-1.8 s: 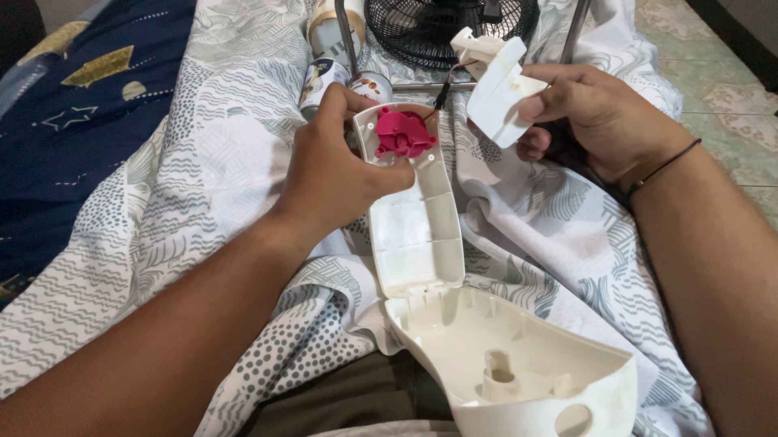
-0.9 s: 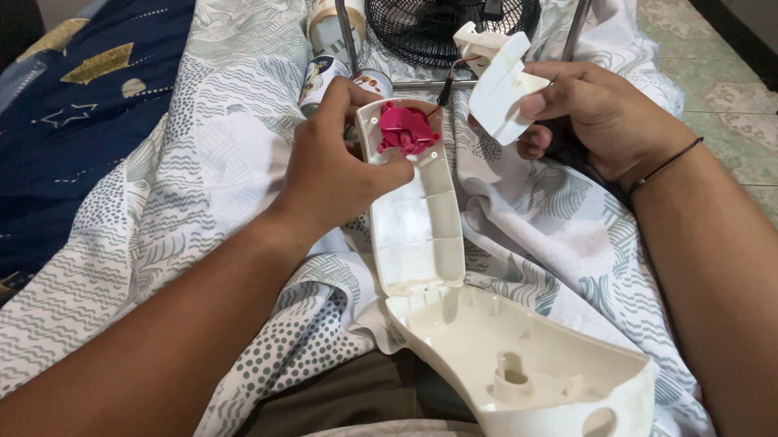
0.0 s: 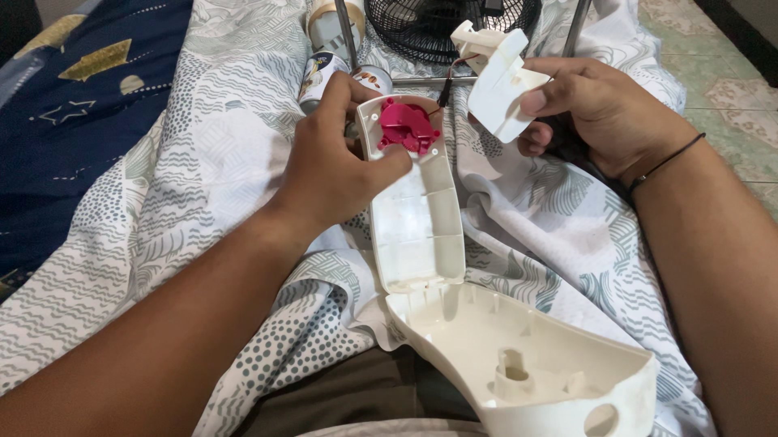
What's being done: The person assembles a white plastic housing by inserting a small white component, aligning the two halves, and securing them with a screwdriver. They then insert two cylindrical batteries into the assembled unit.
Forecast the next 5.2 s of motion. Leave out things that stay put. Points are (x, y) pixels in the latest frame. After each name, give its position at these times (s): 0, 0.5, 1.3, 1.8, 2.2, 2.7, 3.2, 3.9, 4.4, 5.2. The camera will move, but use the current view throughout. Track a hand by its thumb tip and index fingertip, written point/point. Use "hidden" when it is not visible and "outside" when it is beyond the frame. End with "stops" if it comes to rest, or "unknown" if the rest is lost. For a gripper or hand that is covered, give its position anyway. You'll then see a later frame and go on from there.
left hand: (406, 151)/(374, 107) (413, 160)/(374, 109) (418, 165)/(372, 112) (422, 167)/(374, 112) (425, 165)/(375, 107) (417, 160)/(379, 110) (421, 173)/(374, 110) (414, 165)/(380, 108) (425, 172)/(380, 111) (412, 158)/(381, 108)

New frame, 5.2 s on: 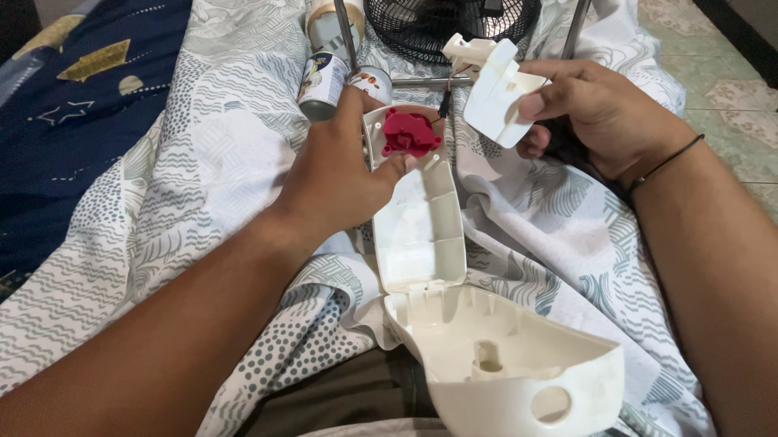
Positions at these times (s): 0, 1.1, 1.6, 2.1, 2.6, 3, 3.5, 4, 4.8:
small white battery holder module: (497, 89) (495, 85) (429, 124) (414, 151) (412, 153) (412, 148) (396, 171) (433, 142) (427, 151)
pink plastic gear mechanism: (410, 134) (412, 130) (431, 138) (399, 106) (399, 105) (391, 107) (369, 154) (385, 144) (382, 137)
black-handled screwdriver: (566, 143) (568, 151) (517, 116) (501, 148) (501, 148) (501, 150) (458, 168) (491, 133) (490, 142)
left hand: (411, 159)/(380, 109) (408, 157)/(382, 109) (385, 186)/(401, 106) (373, 130)/(379, 93) (369, 133)/(376, 92) (355, 95)/(363, 109) (381, 139)/(389, 135) (405, 140)/(421, 116) (398, 142)/(407, 124)
right hand: (524, 109)/(493, 98) (516, 113)/(487, 90) (463, 177)/(463, 78) (448, 201)/(442, 104) (451, 208)/(446, 110) (440, 207)/(449, 104) (444, 213)/(422, 145) (472, 178)/(444, 116) (470, 188)/(439, 124)

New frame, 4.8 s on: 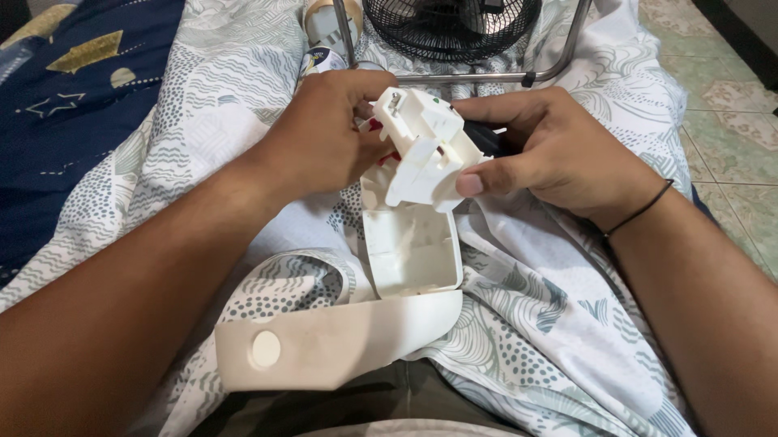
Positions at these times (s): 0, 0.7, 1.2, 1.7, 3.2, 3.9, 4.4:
white hinged plastic dispenser housing: (411, 274) (410, 273) (410, 270) (408, 271) (407, 268) (408, 268) (408, 254)
small white battery holder module: (425, 148) (451, 122) (499, 58) (412, 125) (417, 109) stops
pink plastic gear mechanism: (379, 134) (390, 132) (399, 122) (413, 135) (422, 126) stops
black-handled screwdriver: (489, 140) (538, 180) (543, 153) (490, 128) (479, 136) (477, 141) (497, 128)
left hand: (396, 139)/(405, 120) (389, 158)/(389, 80) (372, 143)/(392, 84) (342, 134)/(389, 81) (396, 155)/(391, 65) (368, 100)/(397, 73) (352, 102)/(374, 56)
right hand: (468, 186)/(438, 120) (480, 154)/(451, 120) (524, 83)/(489, 105) (436, 182)/(452, 95) (430, 172)/(445, 78) (425, 173)/(442, 74) (436, 156)/(457, 44)

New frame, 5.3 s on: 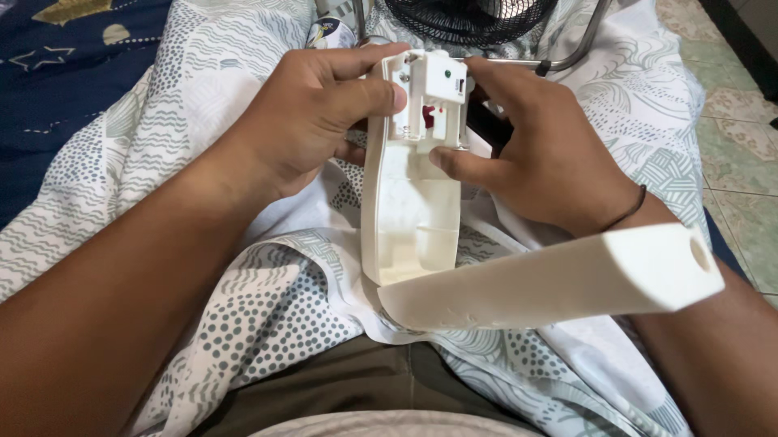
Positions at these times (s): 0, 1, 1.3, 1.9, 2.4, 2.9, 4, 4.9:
white hinged plastic dispenser housing: (416, 261) (440, 248) (442, 252) (417, 280) (395, 277) (412, 241) (416, 257) (410, 266)
small white battery holder module: (429, 100) (413, 95) (411, 92) (403, 92) (391, 82) (392, 90) (403, 109) (416, 137)
pink plastic gear mechanism: (428, 117) hidden hidden (398, 116) (380, 107) (397, 117) (408, 135) (416, 158)
black-handled screwdriver: (490, 126) hidden hidden (545, 190) (525, 188) (506, 109) (493, 114) (506, 60)
left hand: (396, 93)/(414, 55) (391, 105)/(411, 112) (401, 117)/(416, 109) (380, 117)/(421, 83) (356, 103)/(405, 68) (385, 107)/(402, 82) (398, 128)/(406, 99) (413, 143)/(420, 131)
right hand: (440, 162)/(464, 59) (453, 170)/(452, 96) (460, 165)/(452, 98) (463, 107)/(450, 103) (449, 98)/(444, 97) (452, 118)/(436, 103) (441, 126)/(444, 121) (531, 57)/(572, 13)

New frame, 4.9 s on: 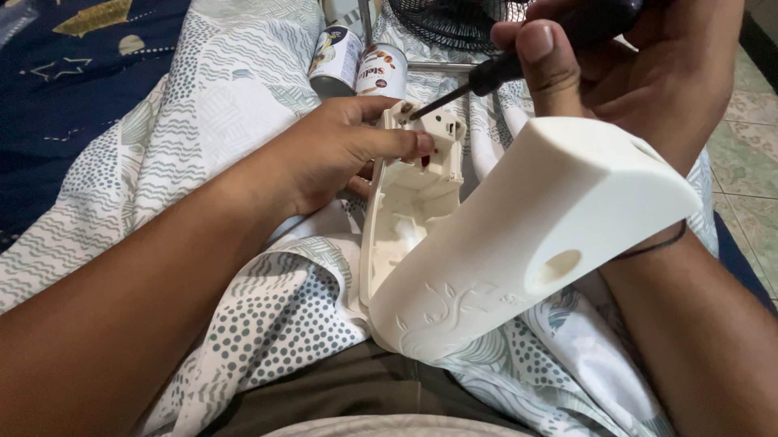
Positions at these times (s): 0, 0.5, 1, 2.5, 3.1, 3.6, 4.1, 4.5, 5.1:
white hinged plastic dispenser housing: (419, 267) (419, 266) (411, 244) (404, 237) (403, 239) (404, 241) (406, 246) stops
small white battery holder module: (425, 140) (428, 139) (400, 85) (404, 90) (407, 94) (406, 98) (411, 104) (410, 106) (412, 110)
black-handled screwdriver: (517, 63) (509, 64) (508, 55) (457, 34) (448, 29) (440, 30) (475, 38) (483, 34) (476, 38)
left hand: (423, 145)/(429, 133) (424, 143)/(432, 134) (402, 94)/(403, 61) (405, 96)/(378, 56) (408, 103)/(382, 56) (406, 106)/(383, 60) (414, 115)/(389, 66) (414, 117)/(389, 70) (420, 119)/(396, 74)
right hand: (541, 60)/(582, 16) (529, 64)/(583, 15) (547, 85)/(602, 47) (506, 42)/(532, 3) (459, 12)/(487, 14) (444, 30)/outside (461, 27)/outside (470, 30)/outside (435, 41)/(489, 11)

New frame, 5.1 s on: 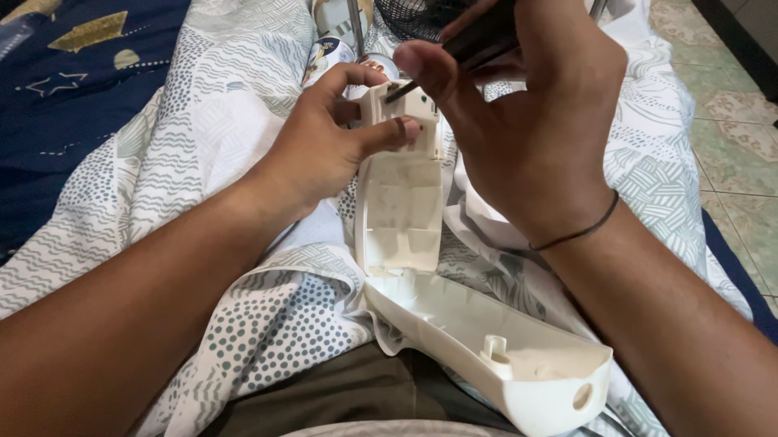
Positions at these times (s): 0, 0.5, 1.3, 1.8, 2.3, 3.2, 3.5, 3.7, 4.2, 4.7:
white hinged plastic dispenser housing: (402, 256) (403, 253) (423, 276) (430, 272) (432, 272) (414, 248) (411, 254) (407, 252) (407, 257) (407, 262)
small white battery holder module: (405, 119) (408, 118) (409, 113) (402, 112) (412, 116) (414, 104) (410, 122) (406, 123) (410, 129) (410, 131)
black-handled screwdriver: (462, 51) (470, 34) (442, 19) (428, 19) (456, 24) (466, 11) (484, 19) (476, 26) (475, 40) (476, 45)
left hand: (413, 127)/(389, 84) (412, 128)/(388, 84) (416, 122)/(375, 74) (404, 114)/(368, 72) (419, 128)/(379, 77) (421, 114)/(391, 71) (415, 129)/(386, 92) (414, 126)/(389, 95) (418, 134)/(387, 102) (421, 137)/(391, 105)
right hand: (423, 54)/(474, 26) (437, 32)/outside (511, 11)/outside (460, 42)/(491, 7) outside (488, 6)/outside (457, 38)/outside (461, 33)/outside (466, 53)/outside (482, 39)/outside

